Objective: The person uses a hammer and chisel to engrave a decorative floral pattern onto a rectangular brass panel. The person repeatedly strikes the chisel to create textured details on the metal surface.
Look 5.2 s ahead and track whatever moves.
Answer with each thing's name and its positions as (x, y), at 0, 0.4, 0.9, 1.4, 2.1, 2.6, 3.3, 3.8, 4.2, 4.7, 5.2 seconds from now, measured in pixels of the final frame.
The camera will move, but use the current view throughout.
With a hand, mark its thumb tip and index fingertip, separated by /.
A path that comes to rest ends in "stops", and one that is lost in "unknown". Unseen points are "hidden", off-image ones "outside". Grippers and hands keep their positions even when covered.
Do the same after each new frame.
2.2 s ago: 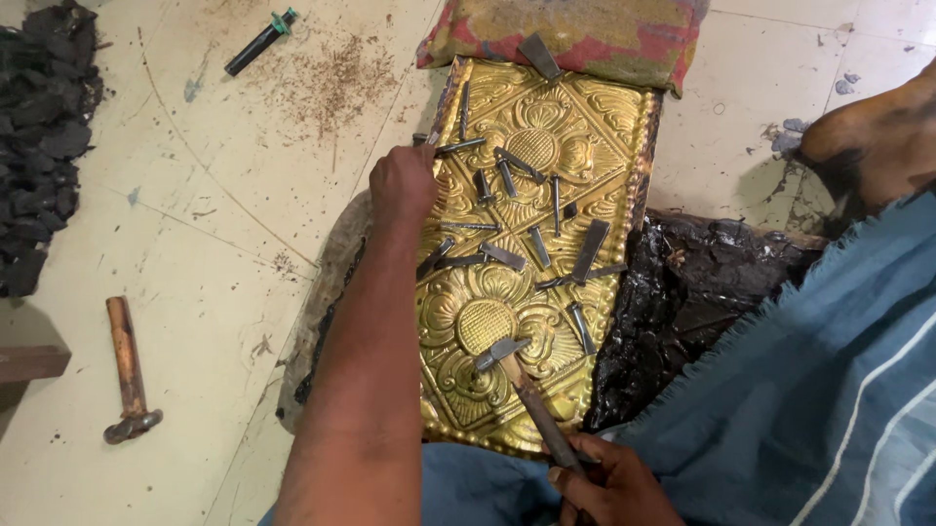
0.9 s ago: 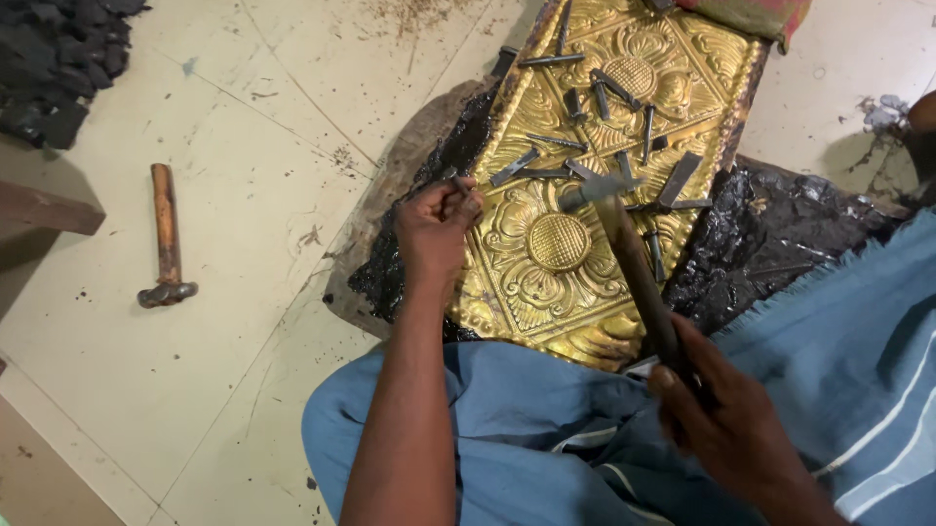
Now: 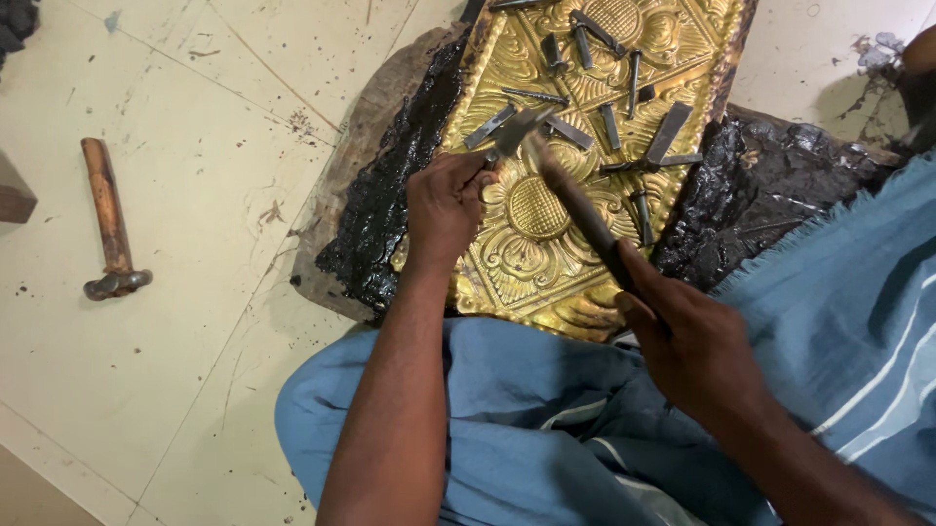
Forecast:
cross-peen hammer with dark handle: (588, 219) (584, 226) (667, 199) (609, 213) (595, 223) (657, 190) (584, 217) (736, 186) (693, 195) (534, 310) (542, 314)
slim steel chisel: (488, 164) (485, 165) (496, 163) (485, 168) (496, 178) (488, 142) (494, 158) (502, 155) (444, 123) (445, 136) (552, 110)
left hand: (496, 169)/(493, 161) (492, 168)/(492, 153) (496, 175)/(498, 163) (500, 174)/(493, 166) (488, 183)/(495, 169) (496, 146)/(504, 140) (497, 157)/(504, 148) (495, 157)/(506, 151) (456, 133)/(461, 125) (452, 145)/(443, 136) (538, 106)/(534, 95)
right hand: (629, 312)/(634, 246) (623, 314)/(630, 248) (694, 307)/(712, 241) (652, 305)/(661, 245) (644, 311)/(649, 249) (673, 292)/(697, 232) (643, 299)/(659, 242) (706, 296)/(738, 239) (678, 314)/(704, 262) (585, 363)/(564, 324) (580, 355)/(558, 321)

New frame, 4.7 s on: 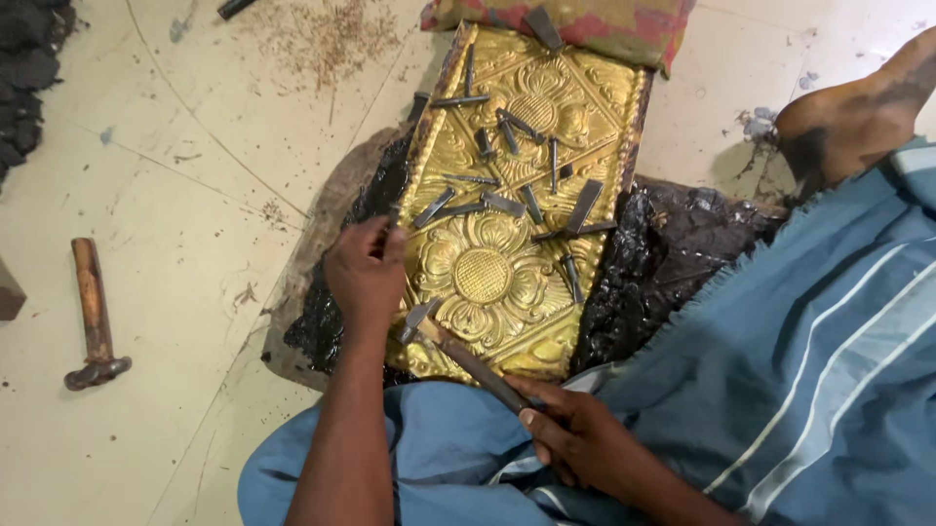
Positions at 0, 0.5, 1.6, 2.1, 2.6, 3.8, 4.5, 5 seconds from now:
cross-peen hammer with dark handle: (480, 371) (489, 374) (488, 376) (485, 368) (565, 307) (565, 233) (619, 217) (600, 235)
slim steel chisel: (390, 222) (484, 193) (513, 183) stops
slim steel chisel: (459, 209) hidden hidden (325, 278) (395, 257) (421, 250) stops
left hand: (396, 230)/(388, 222) (469, 192)/(465, 183) (463, 203)/(471, 198) (332, 266)/(328, 259) (419, 262)/(415, 247) (430, 259)/(434, 245) stops
right hand: (528, 418)/(510, 382) (525, 411)/(506, 379) (521, 409)/(506, 383) (528, 406)/(515, 380) (607, 409)/(614, 340) (605, 337)/(609, 285) (621, 342)/(627, 286) (592, 340)/(600, 286)

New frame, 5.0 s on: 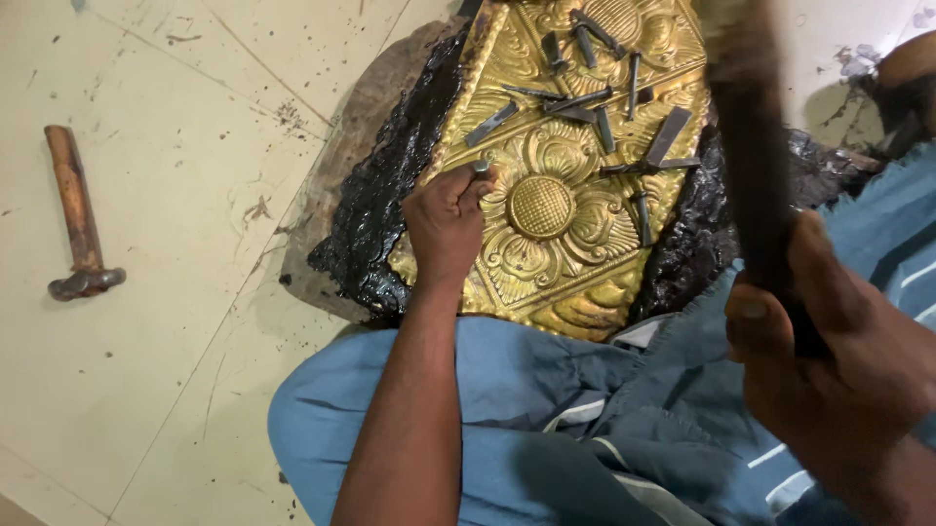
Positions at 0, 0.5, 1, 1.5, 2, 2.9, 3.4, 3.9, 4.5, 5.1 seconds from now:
cross-peen hammer with dark handle: (753, 161) (729, 162) (676, 181) (907, 116) (713, 138) (642, 183) (591, 196) (631, 181) (588, 206) (708, 218)
slim steel chisel: (480, 171) (478, 161) (471, 158) (481, 161) (478, 160) (480, 160) (479, 153) (476, 157) (479, 149) (474, 135)
left hand: (478, 179)/(489, 164) (481, 173)/(487, 156) (483, 165)/(486, 156) (489, 173)/(493, 163) (490, 171)/(497, 162) (488, 167)/(497, 159) (485, 165)/(495, 158) (482, 166)/(496, 155) (484, 156)/(496, 147) (488, 148)/(493, 137)
right hand: (710, 285)/(740, 223) (698, 277)/(722, 223) (709, 300)/(733, 227) (772, 256)/(790, 209) (713, 261)/(736, 190) (679, 280)/(692, 214) (654, 282)/(657, 222) (668, 277)/(680, 218) (644, 290)/(648, 227) (702, 329)/(735, 261)

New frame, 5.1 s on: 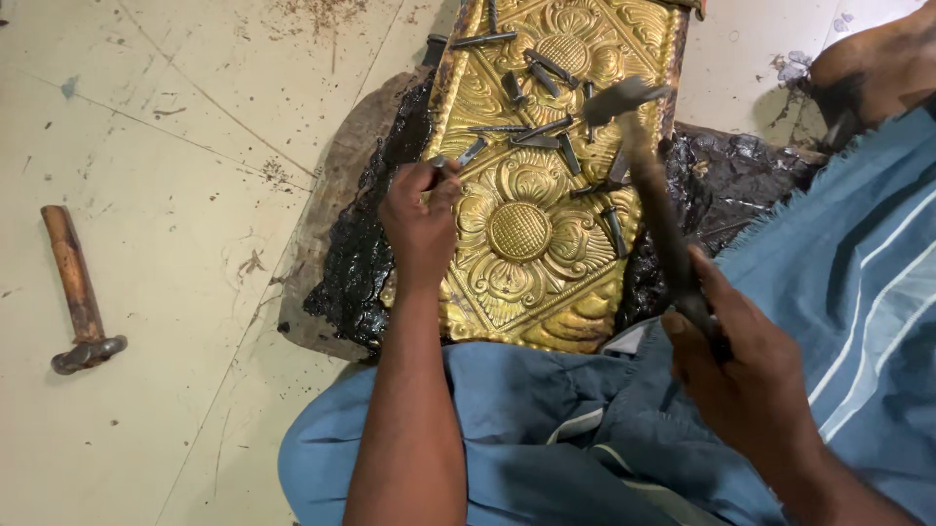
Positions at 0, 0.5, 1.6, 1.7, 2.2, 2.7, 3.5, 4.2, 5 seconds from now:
cross-peen hammer with dark handle: (661, 219) (590, 213) (595, 187) (566, 205) (658, 164) (627, 173) (575, 199) (592, 192) (564, 205)
slim steel chisel: (437, 168) (473, 168) (469, 170) (463, 165) (460, 168) (460, 171) (454, 175) (453, 180) (424, 183)
left hand: (452, 178)/(456, 167) (478, 177)/(482, 175) (465, 177)/(481, 172) (465, 177)/(480, 171) (466, 184)/(475, 182) (464, 180)/(475, 171) (463, 183)/(470, 174) (458, 186)/(466, 178) (434, 188)/(444, 182)
right hand: (672, 324)/(692, 256) (646, 321)/(656, 258) (641, 289)/(648, 235) (630, 288)/(630, 230) (662, 269)/(676, 219) (653, 269)/(663, 218) (643, 267)/(637, 204) (646, 273)/(642, 228) (638, 294)/(632, 238)

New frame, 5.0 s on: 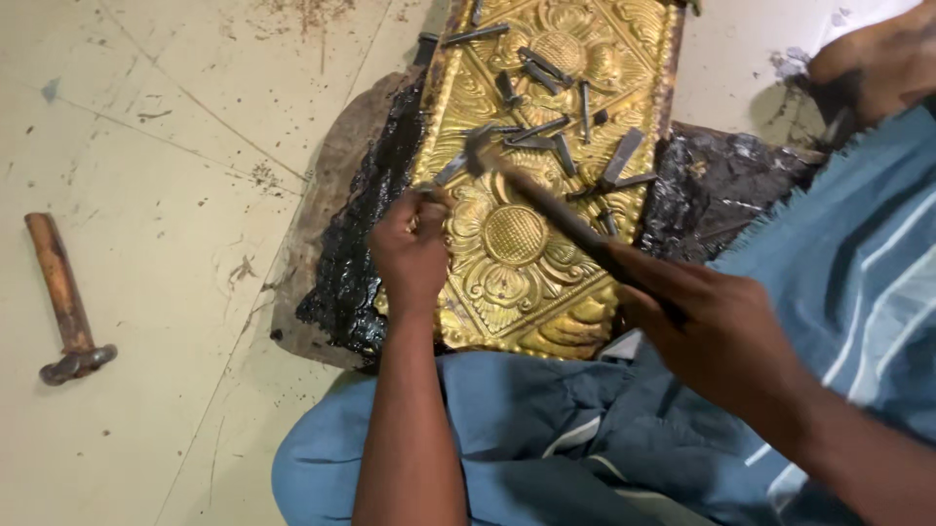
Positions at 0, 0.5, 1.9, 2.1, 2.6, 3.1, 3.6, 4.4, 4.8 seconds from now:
cross-peen hammer with dark handle: (563, 219) (587, 384) (583, 384) (579, 377) (563, 373) (574, 377) (643, 330) (667, 331) (667, 331)
ball-peen hammer with brown handle: (61, 300) (61, 300) (61, 300) (61, 300) (61, 300) (86, 292) (171, 300) (661, 396) (728, 319)
slim steel chisel: (427, 196) (416, 208) (500, 138) stops
wide flat steel chisel: (622, 156) (622, 156) (639, 172) (530, 203) (446, 254) (446, 254) (446, 254) (467, 257) (375, 240)
left hand: (436, 200)/(446, 194) (426, 207)/(427, 206) (601, 184)/(592, 171) (507, 203)/(496, 191) (299, 262)/(275, 238) (184, 373)/(88, 322) (212, 346)/(207, 314) (441, 274)/(439, 249) (368, 221)/(373, 212)
right hand: (637, 309)/(630, 253) (652, 432)/(626, 393) (624, 398)/(591, 374) (627, 394)/(596, 372) (622, 405)/(598, 376) (677, 369)/(629, 381) (713, 362)/(689, 310) (656, 424)/(655, 403) (694, 327)/(683, 332)

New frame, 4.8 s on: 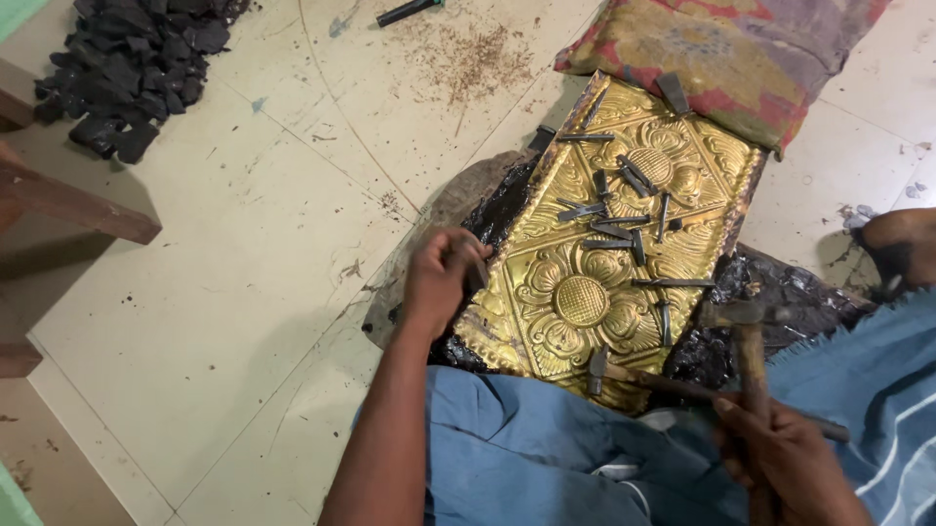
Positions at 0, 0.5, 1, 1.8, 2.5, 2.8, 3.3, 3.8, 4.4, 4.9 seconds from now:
ball-peen hammer with brown handle: (753, 387) (669, 338) (767, 128) (606, 268) (791, 268) (623, 225) (629, 220) (627, 216) (669, 191) (829, 211)
wide flat steel chisel: (474, 263) (514, 233) (525, 247) (515, 261) (520, 264) (513, 253) (508, 255) (488, 246) (509, 258) (525, 242)
left hand: (472, 247)/(476, 243) (515, 243)/(528, 223) (527, 256)/(536, 234) (523, 260)/(530, 240) (523, 272)/(531, 250) (517, 266)/(525, 251) (516, 265)/(524, 251) (506, 255)/(504, 248) (516, 259)/(514, 247) (526, 256)/(532, 236)
right hand: (721, 405)/(710, 410) (661, 376)/(665, 380) (684, 274)/(691, 239) (631, 312)/(639, 288) (646, 289)/(659, 273) (646, 305)/(652, 291) (642, 302)/(652, 289) (646, 296)/(670, 285) (630, 267)/(647, 253) (678, 260)/(695, 237)

